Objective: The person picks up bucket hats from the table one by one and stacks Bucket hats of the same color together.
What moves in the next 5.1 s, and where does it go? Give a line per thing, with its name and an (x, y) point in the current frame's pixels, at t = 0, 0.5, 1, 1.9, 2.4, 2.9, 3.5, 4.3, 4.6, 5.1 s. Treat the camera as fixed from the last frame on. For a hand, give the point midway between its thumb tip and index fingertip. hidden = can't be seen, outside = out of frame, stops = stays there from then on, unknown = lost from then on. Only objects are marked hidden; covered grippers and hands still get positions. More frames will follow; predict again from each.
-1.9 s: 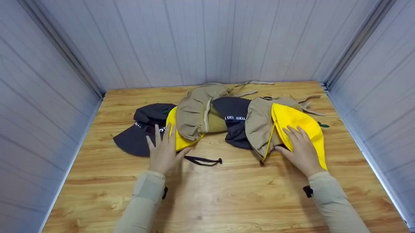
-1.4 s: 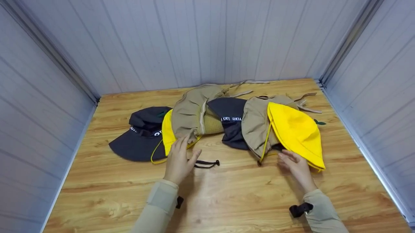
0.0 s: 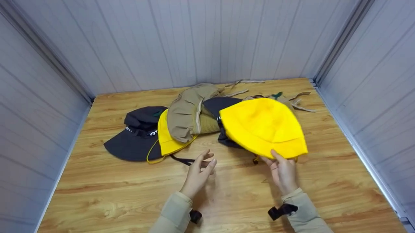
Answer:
yellow bucket hat: (265, 127) (240, 139) (236, 145) (225, 156) (223, 160) (215, 169) (209, 169) (191, 187) (184, 187) (182, 188)
left hand: (210, 152) (200, 146) (194, 143) (182, 148) (184, 154) (181, 163) (173, 167) (152, 184) (146, 190) (144, 189)
right hand: (274, 142) (258, 153) (254, 158) (262, 154) (259, 154) (250, 160) (245, 161) (226, 180) (220, 178) (218, 179)

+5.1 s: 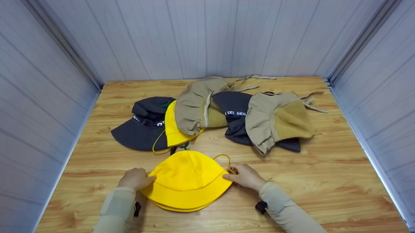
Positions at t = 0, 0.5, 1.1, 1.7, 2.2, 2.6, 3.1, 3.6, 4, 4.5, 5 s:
yellow bucket hat: (173, 129) (173, 129) (173, 129) (173, 129) (173, 128) (174, 128) (175, 126) (181, 128) (185, 133) (189, 139) (191, 140)
left hand: (149, 178) (149, 173) (171, 153) (182, 143) (166, 136) (168, 137) (173, 132) (181, 135) (187, 139) (196, 143) (194, 139)
right hand: (223, 175) (224, 175) (229, 161) (235, 157) (235, 158) (233, 154) (231, 149) (230, 146) (222, 144) (207, 141) (204, 142)

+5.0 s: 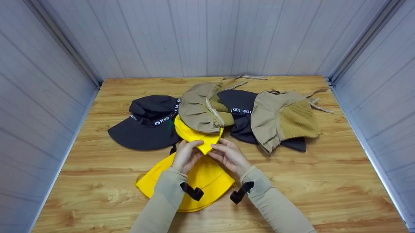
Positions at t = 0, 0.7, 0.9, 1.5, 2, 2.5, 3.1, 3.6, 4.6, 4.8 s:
yellow bucket hat: (198, 137) (201, 137) (202, 138) (208, 144) (215, 147) (217, 150) (218, 147) (220, 149) (236, 151) (238, 149)
left hand: (200, 136) (196, 131) (191, 130) (187, 129) (188, 132) (194, 146) (198, 145) (197, 141) (199, 144) (201, 142)
right hand: (210, 140) (214, 140) (218, 141) (229, 144) (238, 147) (243, 144) (246, 136) (247, 139) (265, 136) (268, 134)

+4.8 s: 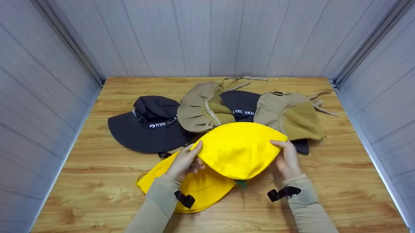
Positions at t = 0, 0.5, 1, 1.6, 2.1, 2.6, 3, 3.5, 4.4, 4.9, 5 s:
yellow bucket hat: (240, 150) (244, 139) (240, 141) (232, 143) (222, 145) (209, 157) (194, 169) (187, 175) (186, 180) (183, 180) (181, 180)
left hand: (202, 142) (196, 137) (198, 139) (192, 139) (185, 140) (174, 148) (161, 160) (154, 166) (150, 170) (147, 170) (146, 170)
right hand: (270, 135) (273, 134) (269, 140) (266, 141) (256, 141) (240, 152) (226, 165) (217, 172) (219, 177) stops

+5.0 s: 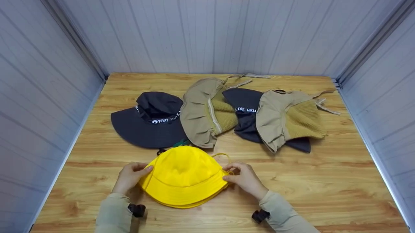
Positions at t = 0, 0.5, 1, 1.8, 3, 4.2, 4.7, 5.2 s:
yellow bucket hat: (183, 175) (179, 175) (179, 171) (183, 169) (166, 166) stops
khaki hat with mesh crown: (288, 118) (288, 118) (288, 118) (288, 118) (288, 119) (273, 119) (252, 132) (243, 142)
left hand: (148, 165) (144, 165) (144, 162) (146, 156) (182, 151) (201, 142) (208, 137) (204, 127)
right hand: (220, 172) (213, 175) (214, 171) (260, 141) (286, 131) (284, 128) (271, 138) (266, 145)

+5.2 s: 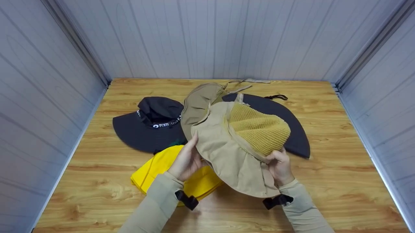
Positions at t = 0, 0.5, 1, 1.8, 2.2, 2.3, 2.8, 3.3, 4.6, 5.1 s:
khaki hat with mesh crown: (242, 146) (239, 146) (233, 139) (230, 130) (229, 132) (229, 132) (235, 139) (238, 143) (263, 173) (265, 179)
left hand: (203, 131) (205, 137) (197, 133) (195, 133) (197, 135) (197, 135) (199, 133) (195, 130) (222, 156) (224, 163)
right hand: (265, 148) (266, 148) (271, 140) (285, 131) (270, 132) (266, 135) (269, 142) (275, 143) (309, 157) unknown

